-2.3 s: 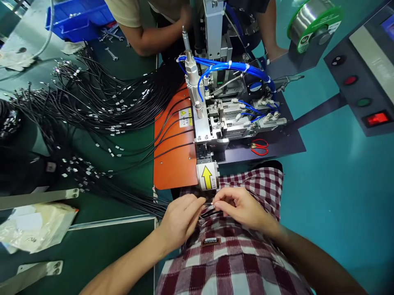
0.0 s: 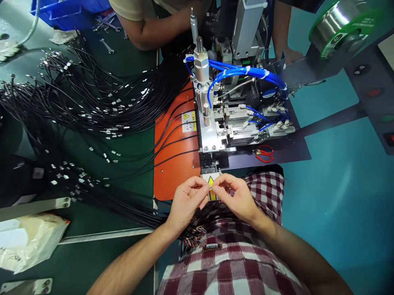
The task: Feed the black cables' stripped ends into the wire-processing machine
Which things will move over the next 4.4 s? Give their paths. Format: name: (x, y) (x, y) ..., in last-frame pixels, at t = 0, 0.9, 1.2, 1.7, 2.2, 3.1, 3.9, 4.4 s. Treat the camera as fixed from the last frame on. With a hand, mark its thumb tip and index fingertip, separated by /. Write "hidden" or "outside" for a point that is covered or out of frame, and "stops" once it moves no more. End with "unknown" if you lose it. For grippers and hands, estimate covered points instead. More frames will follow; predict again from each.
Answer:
black cable with stripped end: (158, 210) (159, 181) stops
left hand: (210, 186)/(208, 188) (203, 170)/(214, 164) stops
right hand: (213, 186)/(214, 191) (220, 161)/(223, 166) stops

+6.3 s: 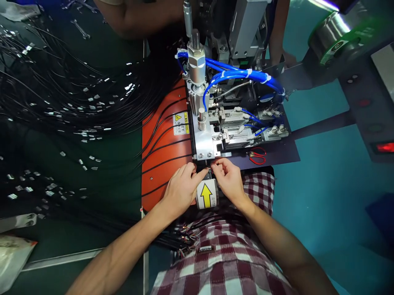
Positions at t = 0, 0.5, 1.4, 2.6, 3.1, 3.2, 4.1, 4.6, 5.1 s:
black cable with stripped end: (144, 194) (144, 195) (144, 195) (143, 195) (142, 194) (144, 194) (139, 158) (142, 161) (142, 161)
black cable with stripped end: hidden hidden hidden hidden hidden hidden hidden (118, 227) (141, 231)
left hand: (197, 177)/(207, 169) (197, 176)/(207, 169) (197, 177)/(206, 169) (199, 178)/(208, 169) (197, 177)/(208, 169) (194, 180)/(204, 170) (170, 170)/(174, 153) (131, 227)/(143, 219) (181, 214)/(186, 207)
right hand: (212, 165)/(213, 168) (213, 165)/(214, 168) (215, 171)/(215, 175) (214, 164)/(216, 171) (215, 163)/(216, 170) (214, 163)/(216, 171) (250, 177)/(245, 177) (244, 186)/(241, 189) (216, 203)/(211, 195)

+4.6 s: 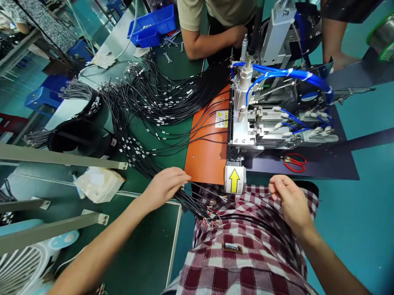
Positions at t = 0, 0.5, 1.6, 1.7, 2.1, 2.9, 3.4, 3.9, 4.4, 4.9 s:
black cable with stripped end: (172, 179) (186, 184) (196, 183) (196, 183) (194, 183) (196, 184) (198, 183) (197, 183) stops
left hand: (179, 182)/(186, 180) (212, 187)/(217, 182) (245, 176)/(244, 180) (245, 176)/(243, 180) (243, 178)/(239, 180) (244, 174)/(237, 177) (244, 174)/(238, 176) (241, 172)/(239, 169) (238, 168)/(237, 171) (241, 173)/(240, 173)
right hand: (274, 178)/(270, 183) (245, 182)/(240, 176) (258, 170)/(254, 174) (256, 172)/(254, 176) (249, 176)/(248, 177) (246, 184)/(241, 180) (247, 178)/(248, 173) (238, 177)/(238, 181) (238, 177)/(239, 180) (241, 177)/(243, 181)

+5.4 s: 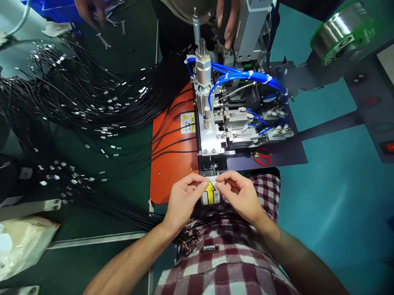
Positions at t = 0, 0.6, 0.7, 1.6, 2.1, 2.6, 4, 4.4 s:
right hand: (214, 185)/(215, 183) (218, 185)/(216, 186) (218, 187)/(214, 187) (216, 181)/(215, 184) (215, 186)/(215, 186) (215, 189)/(213, 188) (210, 186)/(214, 190) (214, 189)/(216, 193)

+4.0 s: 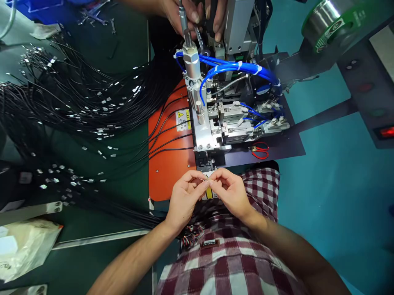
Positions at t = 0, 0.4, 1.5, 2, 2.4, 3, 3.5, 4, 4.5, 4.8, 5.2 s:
black cable with stripped end: (156, 211) (157, 214) (157, 210) (157, 211) (157, 212) (157, 212) (160, 201) (156, 194) stops
left hand: (208, 181)/(205, 180) (208, 179)/(205, 182) (209, 180)/(205, 182) (209, 181)/(206, 183) (210, 181)/(207, 183) (210, 182)/(208, 184) (210, 173)/(207, 175) (202, 168)/(211, 163) stops
right hand: (207, 181)/(211, 184) (211, 183)/(214, 188) (209, 181)/(212, 183) (209, 180)/(212, 183) (210, 180)/(213, 184) (213, 182)/(214, 186) (214, 173)/(218, 179) (215, 159)/(218, 164) stops

